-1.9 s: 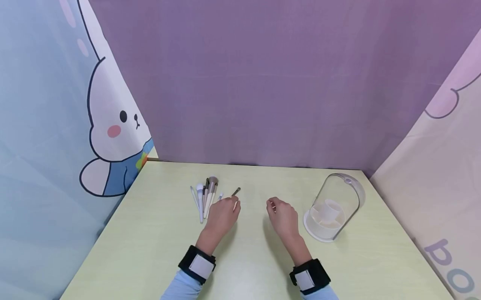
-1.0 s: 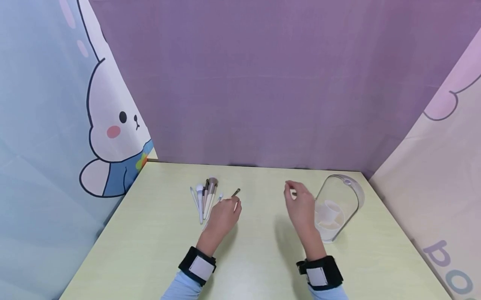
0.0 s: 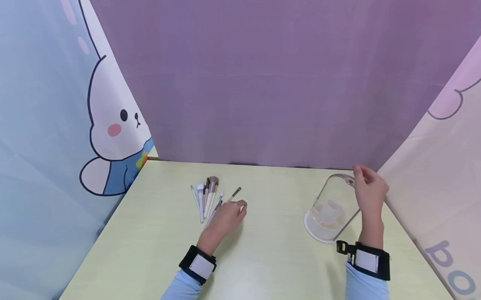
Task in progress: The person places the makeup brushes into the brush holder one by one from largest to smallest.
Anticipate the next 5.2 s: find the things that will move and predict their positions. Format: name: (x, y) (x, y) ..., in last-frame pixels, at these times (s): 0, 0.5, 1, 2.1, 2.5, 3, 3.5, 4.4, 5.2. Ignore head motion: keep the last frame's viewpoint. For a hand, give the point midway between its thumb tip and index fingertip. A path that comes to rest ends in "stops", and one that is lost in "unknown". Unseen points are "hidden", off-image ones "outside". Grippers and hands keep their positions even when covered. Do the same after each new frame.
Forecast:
white brush holder with clear dome: (334, 208) (334, 208) (316, 205) (289, 208) stops
large fluffy brush with cream handle: (211, 195) (211, 195) (211, 195) (211, 195) (211, 195) (211, 195) (222, 176) (221, 172) (239, 172)
left hand: (244, 207) (253, 211) (243, 206) (222, 198) (213, 191) (210, 192) (211, 190) (214, 180) (231, 182)
right hand: (355, 166) (343, 172) (325, 171) (292, 172) stops

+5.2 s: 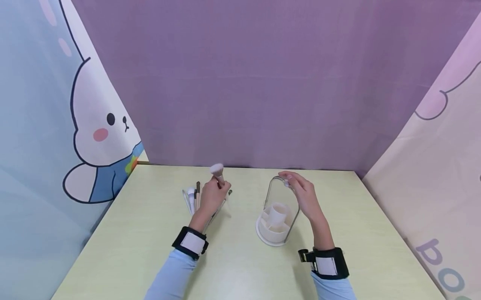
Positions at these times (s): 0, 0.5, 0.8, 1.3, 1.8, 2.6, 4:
large fluffy brush with cream handle: (221, 183) (233, 186) (240, 185) (256, 195) (260, 195) (275, 206) (279, 211)
left hand: (223, 185) (236, 190) (245, 190) (255, 194) (263, 194) (277, 208) (262, 206)

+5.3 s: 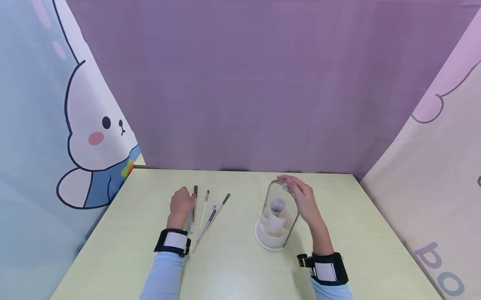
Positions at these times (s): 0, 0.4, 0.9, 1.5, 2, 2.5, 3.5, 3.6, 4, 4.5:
medium lavender-white brush: (191, 214) (191, 213) (191, 212) (189, 208) (193, 203) (195, 197) (235, 191) (238, 190) (250, 189) (264, 200)
left hand: (191, 197) (187, 203) (187, 204) (187, 199) (188, 194) (193, 190) (234, 185) (238, 185) (252, 185) (266, 198)

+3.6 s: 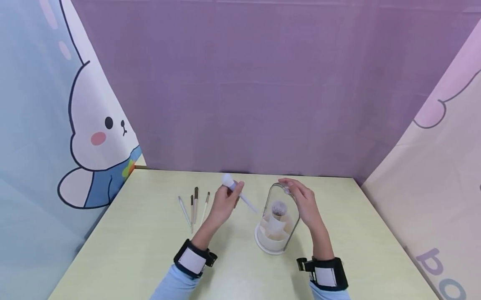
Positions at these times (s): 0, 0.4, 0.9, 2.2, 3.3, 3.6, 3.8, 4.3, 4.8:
medium lavender-white brush: (240, 193) (252, 194) (265, 205) (276, 213) stops
medium dark-bristled brush with cream handle: (195, 206) (195, 206) (195, 206) (195, 206) (195, 206) (195, 206) (195, 206) (201, 198) (205, 203)
left hand: (240, 188) (254, 189) (267, 202) (276, 214) (218, 194) (202, 196) (197, 196) (195, 199) (196, 203)

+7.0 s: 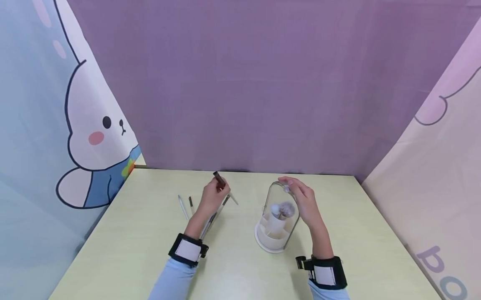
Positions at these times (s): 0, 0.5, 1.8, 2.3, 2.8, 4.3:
medium dark-bristled brush with cream handle: (226, 188) (246, 193) (272, 208) (273, 209) stops
left hand: (226, 186) (246, 190) (275, 209) (275, 210) (274, 211) (236, 203)

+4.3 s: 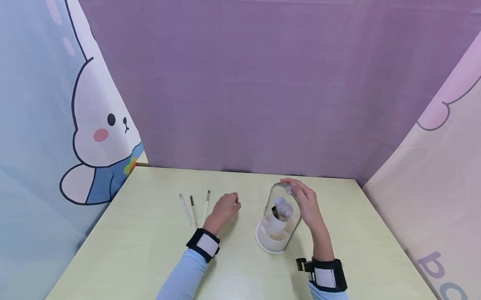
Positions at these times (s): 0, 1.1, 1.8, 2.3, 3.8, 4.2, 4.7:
slim brown-tipped brush with cream handle: hidden (229, 200) (231, 202) (232, 210) (252, 199) (258, 199) (258, 200)
left hand: (237, 204) (225, 206) (230, 203) (234, 200) (251, 194) (258, 195) (257, 195)

